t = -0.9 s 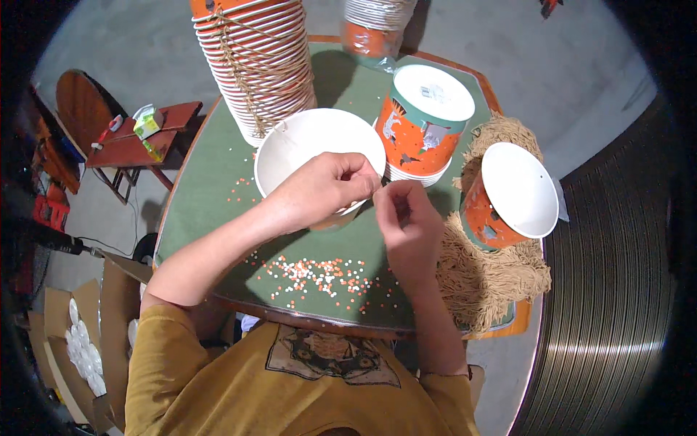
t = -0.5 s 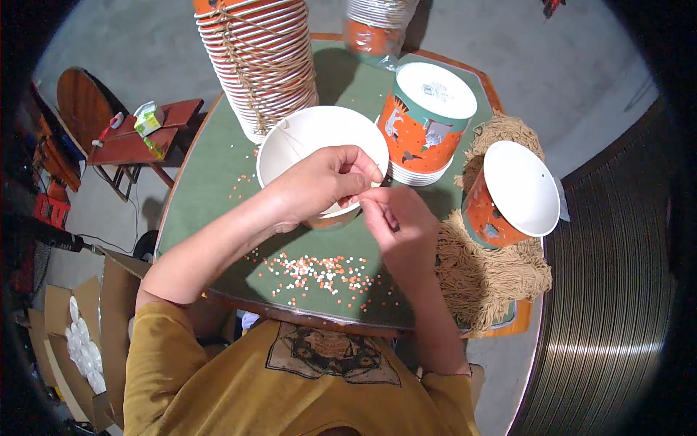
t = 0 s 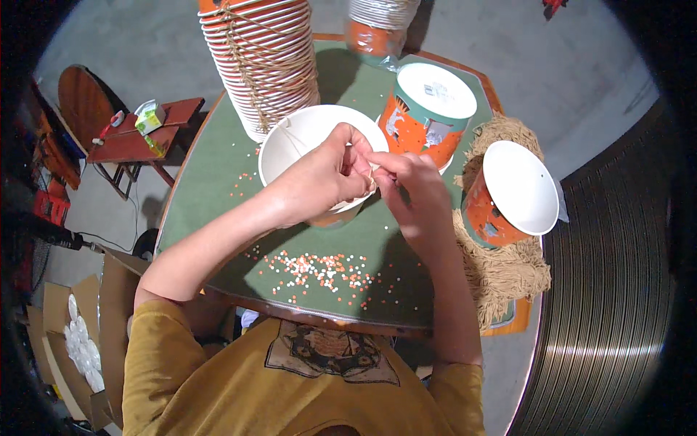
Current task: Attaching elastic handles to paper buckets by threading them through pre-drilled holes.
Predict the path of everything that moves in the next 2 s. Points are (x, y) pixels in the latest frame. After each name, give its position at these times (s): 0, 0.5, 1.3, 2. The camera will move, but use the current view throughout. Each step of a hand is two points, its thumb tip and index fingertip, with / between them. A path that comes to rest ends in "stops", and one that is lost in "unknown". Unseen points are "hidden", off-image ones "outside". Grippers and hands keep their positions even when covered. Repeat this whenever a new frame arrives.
left hand: (366, 184)/(366, 157) (367, 187)/(375, 158) (365, 186)/(372, 166) (358, 186)/(356, 180)
right hand: (381, 183)/(377, 161) (388, 190)/(389, 186) (374, 190)/(381, 189) (369, 196)/(378, 191)

